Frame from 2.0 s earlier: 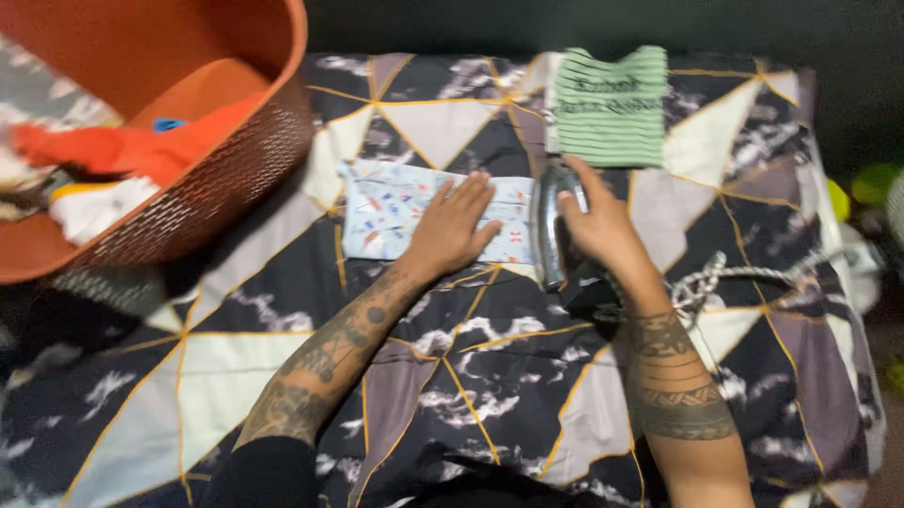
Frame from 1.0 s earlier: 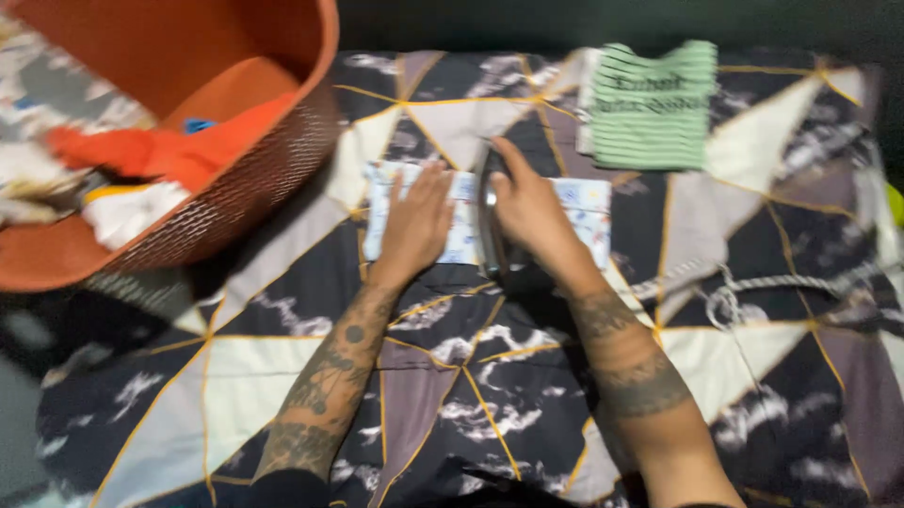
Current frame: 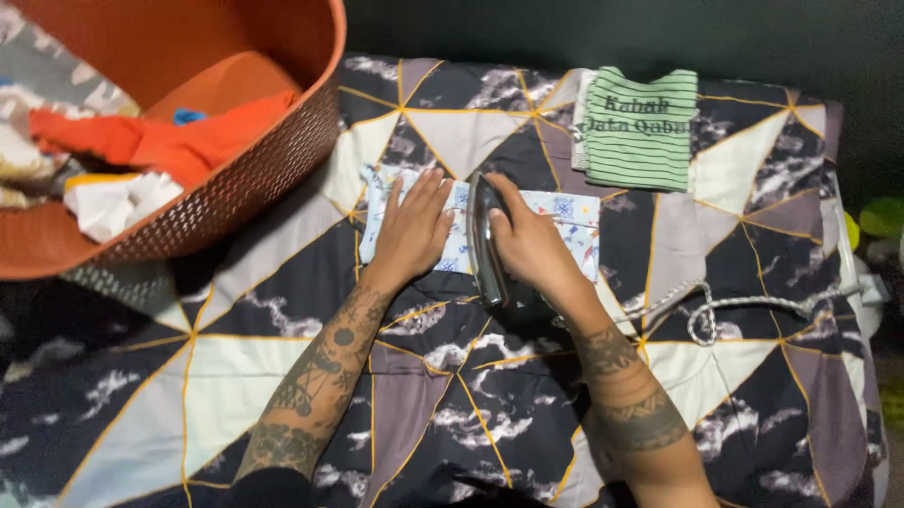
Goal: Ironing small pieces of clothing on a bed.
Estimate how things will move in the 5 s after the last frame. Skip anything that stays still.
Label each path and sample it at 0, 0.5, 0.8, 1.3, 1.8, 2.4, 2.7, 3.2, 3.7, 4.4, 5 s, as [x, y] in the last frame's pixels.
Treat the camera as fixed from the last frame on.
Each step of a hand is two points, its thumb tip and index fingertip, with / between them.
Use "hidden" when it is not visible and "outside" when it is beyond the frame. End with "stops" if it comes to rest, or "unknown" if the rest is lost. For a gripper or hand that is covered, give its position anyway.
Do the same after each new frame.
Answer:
gray electric iron: [506, 250] [496, 226] [498, 260] [504, 231] [490, 224] [499, 255] [487, 219] [531, 241] [604, 262] [586, 250] [595, 262]
left hand: [449, 214]/[447, 182] [448, 219]/[445, 186] [449, 220]/[446, 186] [441, 215]/[439, 183] [426, 208]/[431, 180] [431, 207]/[436, 181] [432, 208]/[437, 180] [431, 207]/[435, 181] [516, 225]/[505, 184] [531, 229]/[531, 193] [504, 268]/[534, 219]
right hand: [494, 216]/[492, 176] [490, 188]/[492, 151] [490, 226]/[491, 186] [494, 193]/[495, 153] [478, 184]/[479, 148] [489, 222]/[487, 185] [477, 177]/[477, 142] [525, 201]/[525, 162] [607, 218]/[615, 182] [593, 216]/[599, 183] [602, 220]/[612, 182]

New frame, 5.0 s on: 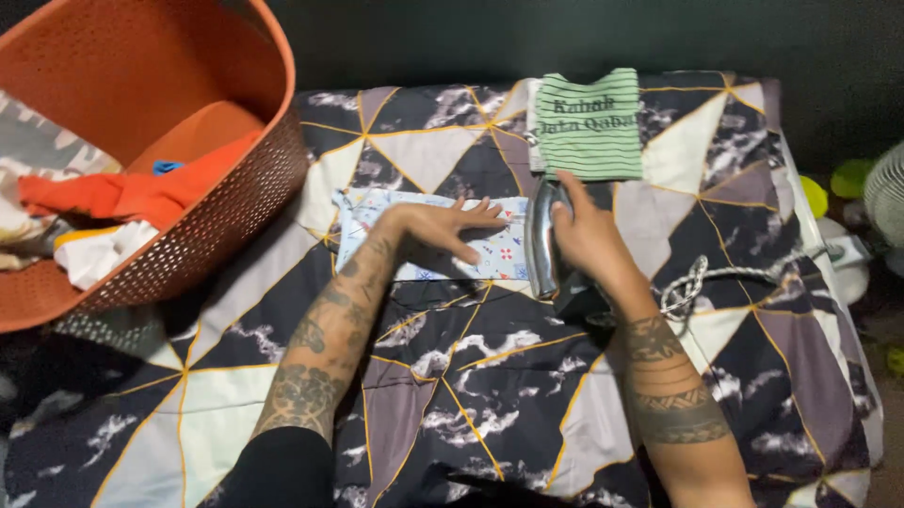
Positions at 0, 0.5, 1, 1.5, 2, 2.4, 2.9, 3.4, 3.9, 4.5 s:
gray electric iron: [562, 246] [532, 260] [391, 262] [380, 249] [379, 218] [399, 251] [407, 237] [572, 247] [562, 236] [556, 230]
left hand: [478, 265]/[503, 216] [446, 208]/[445, 187] [336, 232]/[332, 204] [341, 232]/[335, 201] [340, 229]/[337, 198] [349, 227]/[349, 198] [350, 231]/[351, 199] [362, 227]/[360, 196] [514, 229]/[514, 195] [508, 233]/[512, 203]
right hand: [560, 205]/[565, 169] [529, 225]/[528, 180] [372, 230]/[366, 195] [360, 217]/[348, 180] [354, 181]/[350, 148] [370, 228]/[365, 188] [381, 209]/[377, 169] [560, 214]/[562, 175] [558, 188]/[564, 154] [554, 181]/[561, 149]

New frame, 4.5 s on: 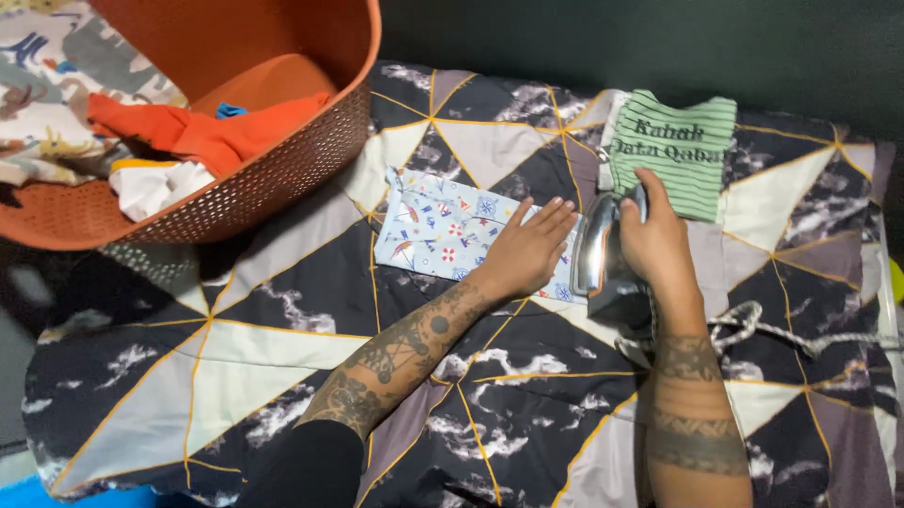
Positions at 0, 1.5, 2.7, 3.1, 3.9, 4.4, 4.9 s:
gray electric iron: [616, 257] [612, 283] [612, 252] [615, 293] [536, 275] [447, 213] [451, 255]
left hand: [563, 248]/[574, 218] [566, 247]/[577, 215] [562, 248]/[570, 216] [561, 249]/[567, 212] [422, 216]/[422, 190] [406, 208]/[406, 174] [404, 202]/[407, 176]
right hand: [628, 205]/[644, 170] [618, 248]/[631, 209] [628, 197]/[642, 166] [624, 256]/[634, 219] [540, 239]/[547, 196] [432, 177]/[431, 142] [426, 228]/[423, 188]

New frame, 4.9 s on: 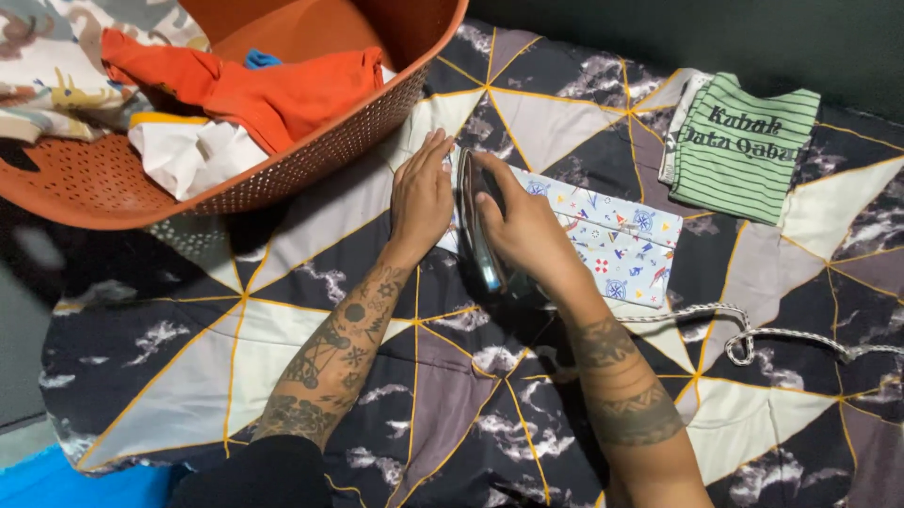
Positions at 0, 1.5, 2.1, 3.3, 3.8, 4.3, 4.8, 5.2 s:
gray electric iron: [494, 230] [716, 290] stops
light blue nautical-print garment: [562, 231] [562, 231] [567, 228] [477, 207] [479, 201] [485, 206] [530, 212] [553, 211]
left hand: [443, 167]/[448, 138] [618, 299]/[624, 277] [636, 269]/[631, 260] [437, 224]/[435, 247] [446, 218]/[416, 203] [443, 176]/[413, 155] [499, 192]/[500, 147] [528, 198]/[516, 149]
right hand: [477, 201]/[476, 156] [673, 200]/[692, 175] [662, 200]/[664, 199] [473, 141]/[464, 142] [492, 174]/[491, 150] [518, 211]/[554, 168] [581, 215]/[585, 182] [608, 208]/[606, 184]

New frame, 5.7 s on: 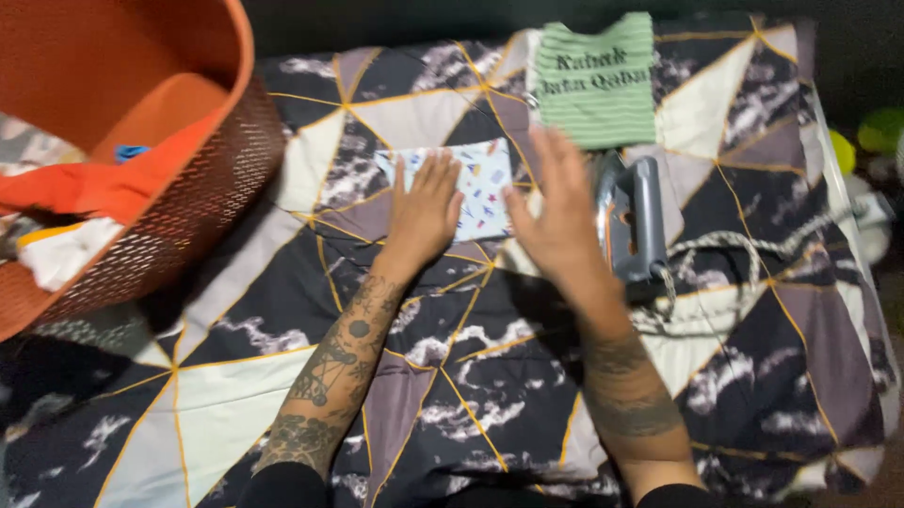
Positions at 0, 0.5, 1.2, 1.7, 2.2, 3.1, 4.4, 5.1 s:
gray electric iron: [629, 223] [617, 225] [493, 205] [511, 213] [500, 191] [503, 199] [497, 207] [496, 226]
left hand: [460, 199]/[456, 164] [504, 227]/[491, 174] [432, 193]/[420, 160] [436, 201]/[423, 167] [435, 203]/[423, 166] [451, 210]/[439, 174] stops
right hand: [509, 191]/[538, 129] [614, 194]/[653, 143] [487, 176]/[493, 123] [496, 183]/[496, 140] [497, 146]/[497, 113] [497, 156]/[491, 122] [488, 158]/[482, 120] [484, 182]/[478, 146]

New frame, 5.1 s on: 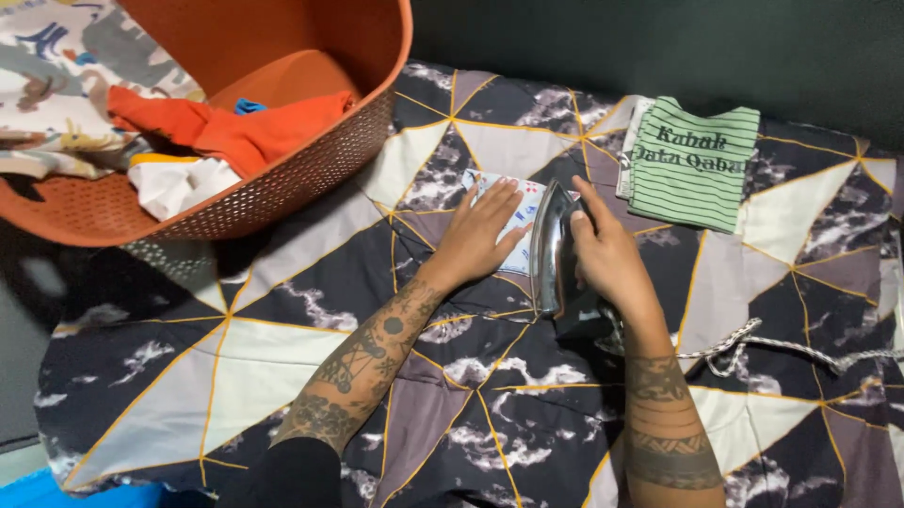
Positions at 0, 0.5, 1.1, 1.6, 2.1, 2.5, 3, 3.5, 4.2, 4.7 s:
gray electric iron: [569, 260] [566, 249] [578, 228] [571, 247] [559, 237] [585, 275] [617, 275] [618, 285] stops
light blue nautical-print garment: [518, 226] [518, 226] [518, 226] [518, 226] [518, 226] [516, 224] [513, 219] [511, 230] [492, 268] [492, 265]
left hand: [521, 231]/[518, 192] [521, 230]/[518, 190] [526, 234]/[523, 195] [518, 226]/[519, 191] [508, 225]/[507, 190] [490, 211]/[479, 182] [488, 188]/[460, 179] [507, 155]/[504, 119] [535, 225]/[534, 193] [500, 208]/[481, 195]
right hand: [574, 215]/[574, 179] [576, 208]/[577, 176] [577, 182]/[582, 152] [571, 204]/[571, 171] [562, 191]/[563, 159] [594, 232]/[591, 202] [620, 230]/[622, 197] [627, 245]/[629, 214] stops

